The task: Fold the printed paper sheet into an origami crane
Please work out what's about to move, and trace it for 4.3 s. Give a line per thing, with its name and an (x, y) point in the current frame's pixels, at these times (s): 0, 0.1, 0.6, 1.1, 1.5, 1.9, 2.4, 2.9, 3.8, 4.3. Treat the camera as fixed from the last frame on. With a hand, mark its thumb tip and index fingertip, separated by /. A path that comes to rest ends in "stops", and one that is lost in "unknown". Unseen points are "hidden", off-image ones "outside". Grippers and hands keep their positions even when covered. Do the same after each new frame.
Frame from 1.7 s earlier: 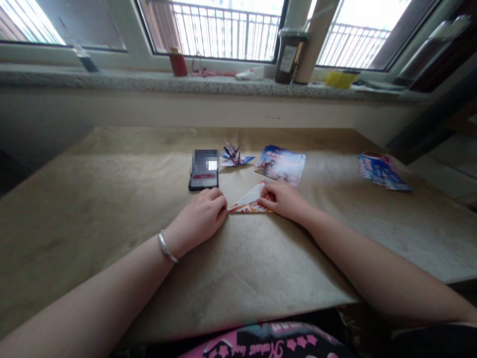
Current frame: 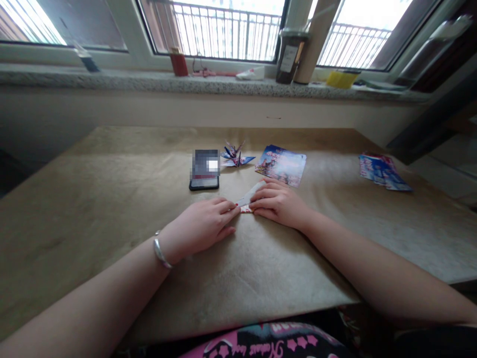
left hand: (234, 229)/(243, 212) (234, 228)/(243, 212) (232, 226)/(243, 213) (230, 225)/(242, 211) (231, 226)/(243, 211) (231, 225)/(242, 212) (232, 223)/(241, 213) (232, 221)/(242, 212) (230, 220)/(240, 215) (223, 219)/(234, 217)
right hand: (254, 213)/(248, 212) (254, 211)/(248, 211) (255, 210)/(254, 206) (259, 205)/(260, 202) (258, 204)/(249, 207) (255, 211)/(246, 210) (253, 212)/(246, 209) (253, 214)/(241, 209) stops

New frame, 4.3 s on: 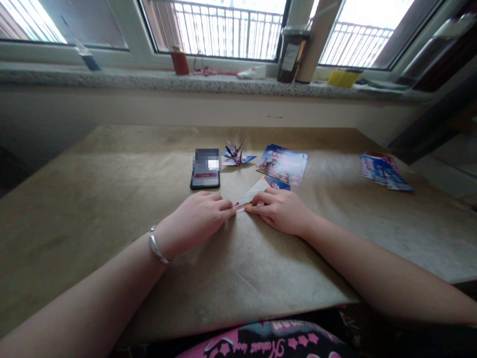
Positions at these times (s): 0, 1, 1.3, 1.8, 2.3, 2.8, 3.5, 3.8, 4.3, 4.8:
left hand: (225, 218)/(236, 216) (226, 217)/(240, 216) (230, 219)/(241, 216) (230, 217)/(236, 219) (230, 218)/(242, 216) (231, 220)/(243, 215) stops
right hand: (256, 213)/(245, 211) (255, 213)/(243, 211) (255, 211)/(242, 210) (254, 213)/(243, 212) (254, 213)/(243, 211) (253, 212)/(243, 211) (254, 209)/(247, 211) (256, 210)/(252, 212) (265, 207)/(262, 209) (261, 207)/(256, 210)

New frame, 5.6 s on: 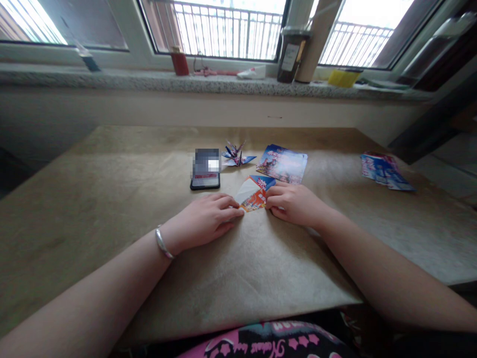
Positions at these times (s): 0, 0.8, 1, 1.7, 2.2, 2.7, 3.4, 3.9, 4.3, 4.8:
printed paper sheet: (254, 194) (254, 194) (254, 194) (252, 196) (252, 197) (251, 198) (250, 198) (251, 199) (250, 199) (247, 205)
left hand: (233, 224)/(246, 216) (233, 223)/(244, 216) (232, 222)/(243, 217) (236, 224)/(243, 223) (235, 222)/(246, 206) (238, 229)/(246, 212) (239, 231)/(249, 210) (238, 231)/(246, 210) (241, 235)/(247, 211) (241, 228)/(253, 217)
right hand: (270, 205)/(268, 210) (280, 204)/(276, 208) (284, 203)/(279, 208) (276, 198)/(271, 198) (262, 203)/(262, 193) (262, 198)/(260, 188) (260, 201)/(258, 190) (271, 190)/(268, 200) (269, 206)/(268, 204) (264, 212)/(254, 203)

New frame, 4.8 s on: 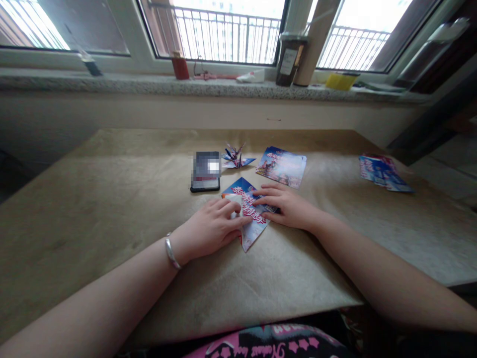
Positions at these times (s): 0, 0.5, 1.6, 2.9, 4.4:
printed paper sheet: (246, 209) (246, 207) (243, 204) (239, 198) (245, 196)
left hand: (240, 231)/(252, 220) (236, 225)/(244, 216) (231, 235)/(240, 209) (216, 212)/(211, 216) (222, 203)/(233, 196)
right hand: (263, 215)/(253, 206) (262, 215)/(252, 206) (264, 220)/(254, 210) (268, 209)/(266, 211) (261, 202)/(257, 187)

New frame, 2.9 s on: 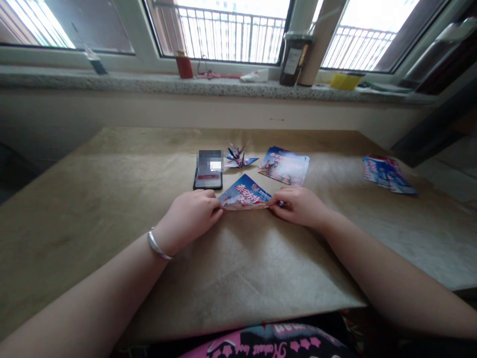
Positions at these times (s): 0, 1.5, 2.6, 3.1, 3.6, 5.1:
left hand: (222, 210)/(217, 213) (228, 201)/(238, 194) (216, 208)/(213, 215) (223, 204)/(224, 195) (227, 203)/(230, 203) (237, 225)/(249, 219)
right hand: (274, 208)/(271, 209) (266, 200)/(263, 186) (281, 201)/(274, 202) (273, 199)/(267, 188) (276, 201)/(273, 203) (266, 215)/(260, 216)

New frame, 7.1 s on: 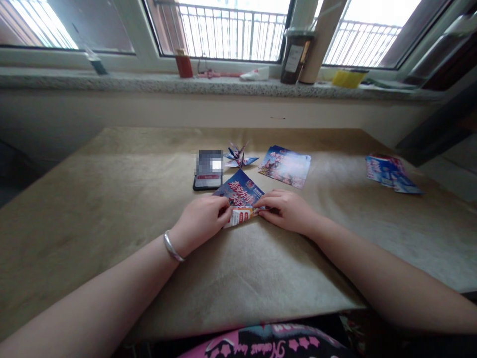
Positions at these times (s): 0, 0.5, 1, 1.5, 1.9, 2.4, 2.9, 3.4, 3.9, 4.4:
left hand: (231, 209)/(225, 216) (229, 206)/(223, 209) (228, 205)/(222, 208) (230, 219)/(229, 218) (230, 217)/(236, 211) (231, 217)/(235, 212) (236, 219)/(242, 210) (241, 225)/(243, 210) (244, 226)/(249, 211) (245, 228)/(251, 211)

